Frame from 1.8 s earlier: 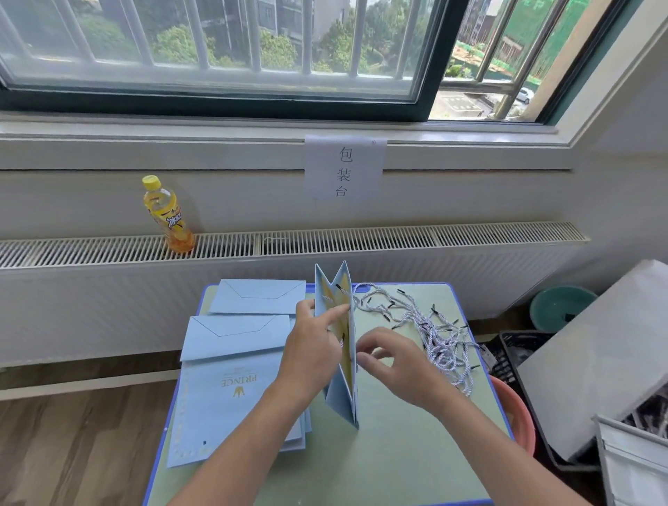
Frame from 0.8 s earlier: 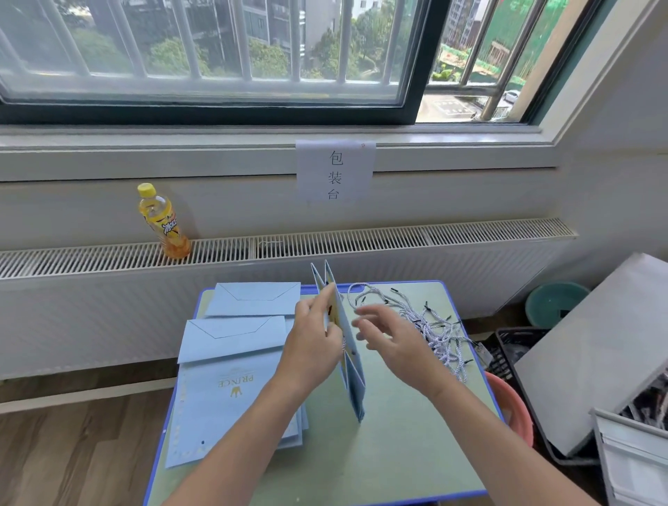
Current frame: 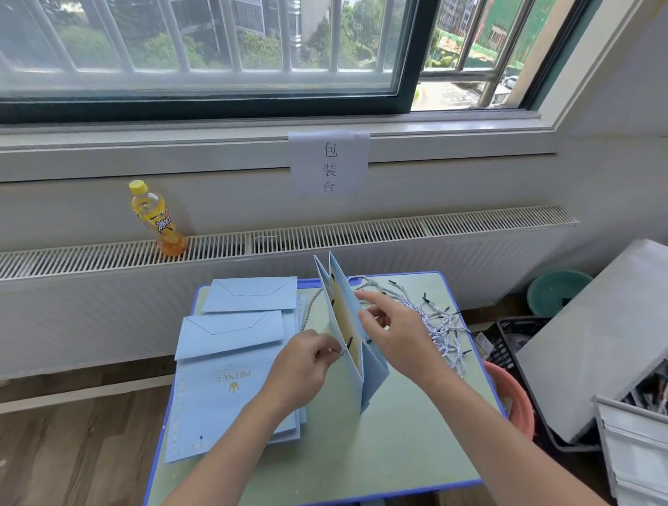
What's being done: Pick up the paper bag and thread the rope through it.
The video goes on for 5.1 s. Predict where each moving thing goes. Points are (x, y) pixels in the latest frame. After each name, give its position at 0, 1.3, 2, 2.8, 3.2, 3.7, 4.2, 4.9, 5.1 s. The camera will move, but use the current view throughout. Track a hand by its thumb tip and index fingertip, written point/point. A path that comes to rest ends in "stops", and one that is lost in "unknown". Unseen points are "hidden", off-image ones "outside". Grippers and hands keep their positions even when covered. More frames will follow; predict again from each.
light blue paper bag with rope handles: (353, 334) (355, 332) (360, 341) (359, 336) (367, 336) (379, 333) (361, 322) (371, 376) (379, 383)
left hand: (336, 350)/(344, 354) (328, 293)/(312, 274) (304, 312)/(323, 283) (319, 300)/(327, 272) (321, 303)/(337, 278) (335, 293)/(344, 273) (335, 287)/(336, 285) (328, 338)/(322, 336) (358, 387)/(336, 351)
right hand: (362, 311)/(351, 294) (378, 319)/(382, 326) (368, 300)/(333, 273) (357, 291)/(341, 274) (357, 293)/(350, 301) (378, 291)/(381, 313) (398, 304)/(407, 304) (410, 358)/(412, 339) (408, 364)/(411, 343)

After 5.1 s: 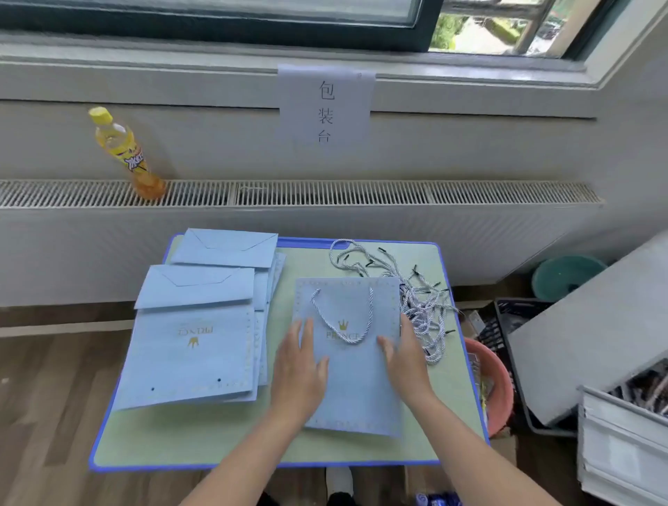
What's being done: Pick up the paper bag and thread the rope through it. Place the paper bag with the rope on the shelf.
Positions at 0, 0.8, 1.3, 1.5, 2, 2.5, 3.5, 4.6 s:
light blue paper bag with rope handles: (348, 355) (328, 366) (328, 367) (342, 376) (299, 328) outside hidden hidden
left hand: (324, 356)/(305, 317) (324, 385)/(319, 356) (309, 410)/(291, 389) (316, 407)/(284, 387) (279, 359)/(232, 339) outside unknown
right hand: (381, 338)/(388, 316) (339, 372)/(336, 345) (367, 367)/(375, 343) (376, 362)/(385, 350) (338, 311)/(351, 276) outside outside unknown

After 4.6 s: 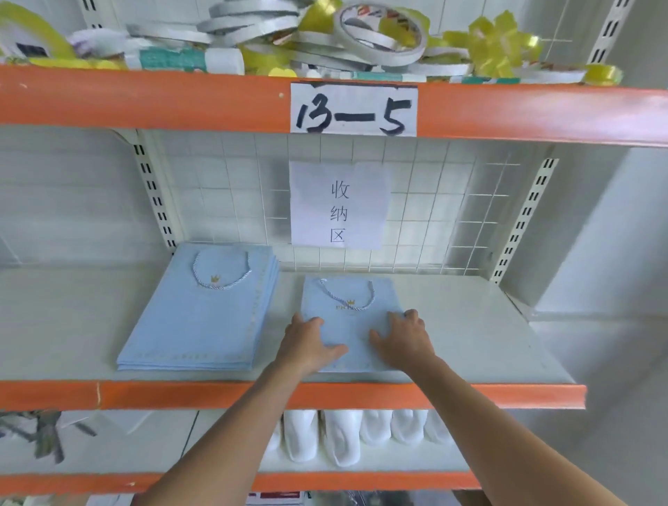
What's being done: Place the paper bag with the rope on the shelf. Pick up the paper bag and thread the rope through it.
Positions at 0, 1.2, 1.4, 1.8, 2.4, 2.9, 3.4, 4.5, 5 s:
light blue paper bag with rope handles: (352, 323) (359, 338) (359, 338) hidden hidden hidden hidden hidden hidden
left hand: (346, 347)/(322, 324) outside/(550, 465) outside unknown
right hand: (372, 330)/(389, 325) outside outside unknown

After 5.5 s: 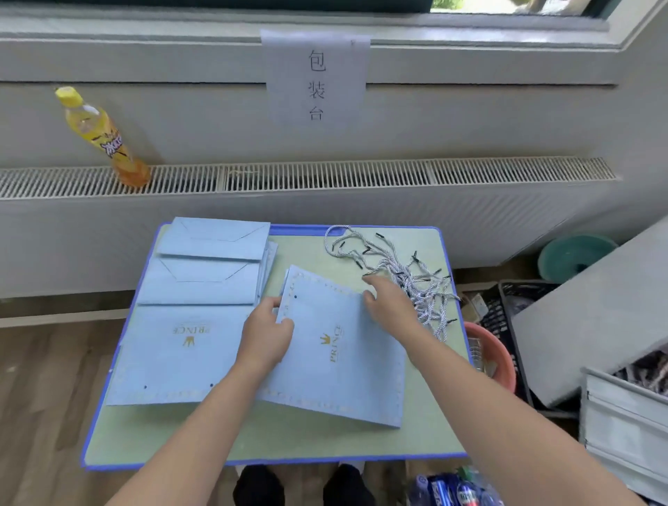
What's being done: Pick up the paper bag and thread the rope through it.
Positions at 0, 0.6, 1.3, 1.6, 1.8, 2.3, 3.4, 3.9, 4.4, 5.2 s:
light blue paper bag: (336, 349) (331, 355) (327, 356) (325, 356) (324, 358) (316, 348) (325, 342) (333, 349) (341, 353) (327, 338)
white braided rope with black tips: hidden (373, 274) (369, 279) (333, 299) (321, 302) (317, 291) (338, 320) (348, 318) (324, 318) (299, 318)
left hand: (282, 318)/(291, 303) (280, 319)/(277, 332) (278, 316)/(284, 322) (285, 307)/(302, 300) (285, 305)/(309, 297) (271, 298)/(296, 299) (306, 273)/(310, 276) (291, 306)/(307, 298) (303, 343)/(306, 323) (301, 334)/(300, 337)
right hand: (368, 291)/(363, 276) (366, 276)/(361, 278) (355, 275)/(354, 277) (318, 294)/(316, 294) (314, 297)/(313, 299) (313, 281)/(314, 285) (323, 290)/(322, 282) (342, 295)/(353, 301) (313, 304)/(308, 300) (302, 292)/(312, 281)

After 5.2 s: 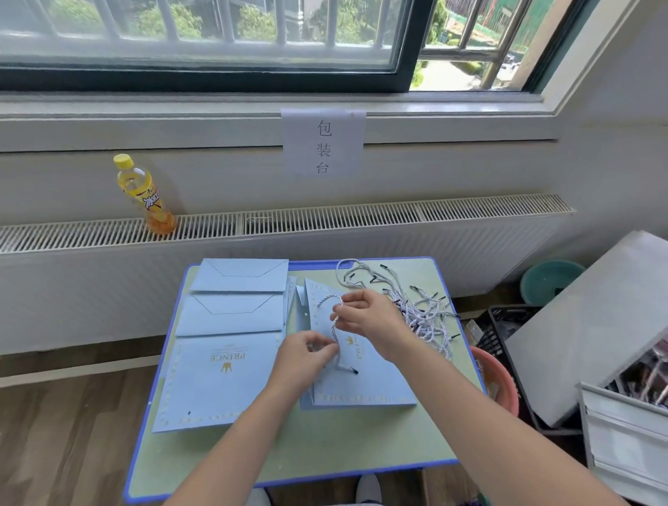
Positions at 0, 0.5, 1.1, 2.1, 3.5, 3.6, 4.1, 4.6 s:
light blue paper bag: (357, 349) (356, 343) (356, 335) (358, 331) (366, 317) (367, 316) (363, 316) (356, 359)
white braided rope with black tips: (334, 332) (332, 326) (345, 315) (360, 305) (364, 289) (366, 286) (359, 258) (343, 282)
left hand: (337, 345)/(337, 347) (330, 338)/(331, 339) (325, 352)/(340, 325) (342, 348)/(341, 312) (341, 297)/(353, 296) (335, 306)/(352, 298) (373, 277)/(363, 285) (342, 297)/(354, 297)
right hand: (336, 309)/(341, 301) (344, 366)/(342, 361) (342, 347)/(345, 346) (338, 324)/(350, 336) (374, 299)/(364, 284) (381, 294)/(368, 281) (409, 265)/(401, 256) (395, 299)/(388, 291)

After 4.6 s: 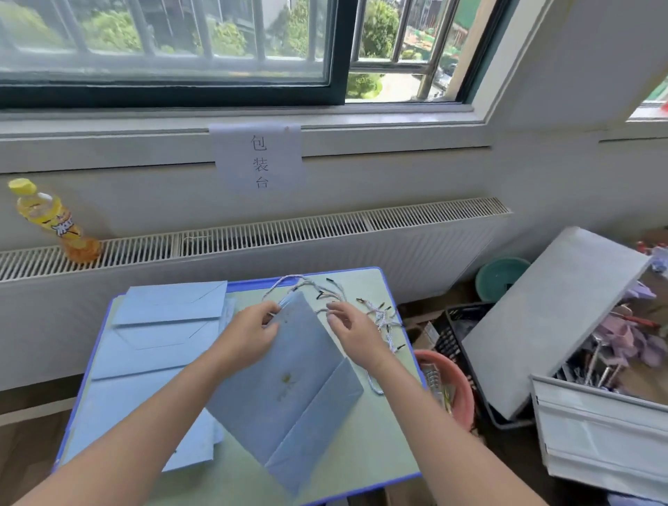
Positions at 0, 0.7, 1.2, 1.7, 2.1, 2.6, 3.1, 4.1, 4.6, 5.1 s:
light blue paper bag: (287, 388) (289, 396) (289, 407) (279, 419) (279, 420) (273, 422) (270, 422) (268, 406) (280, 405) (298, 396)
white braided rope with black tips: (267, 308) (257, 334) hidden hidden hidden hidden hidden hidden hidden hidden
white braided rope with black tips: hidden (335, 317) (287, 334) (273, 375) (272, 366) (267, 374) (262, 372) (265, 360) (274, 371) (275, 360)
left hand: (272, 323)/(284, 321) (260, 342)/(274, 336) (270, 342)/(280, 355) (260, 356)/(262, 373) (265, 368)/(260, 381) (259, 375)/(259, 384) (234, 369)/(234, 347) (229, 368)/(259, 335) (254, 346)/(259, 350) (233, 366)/(251, 363)
right hand: (331, 318)/(324, 310) (335, 321)/(336, 318) (288, 343)/(283, 342) (273, 375)/(267, 374) (265, 394)/(266, 392) (269, 357)/(267, 360) (257, 372)/(253, 376) (252, 352)/(256, 344) (271, 358)/(268, 351) (288, 354)/(285, 350)

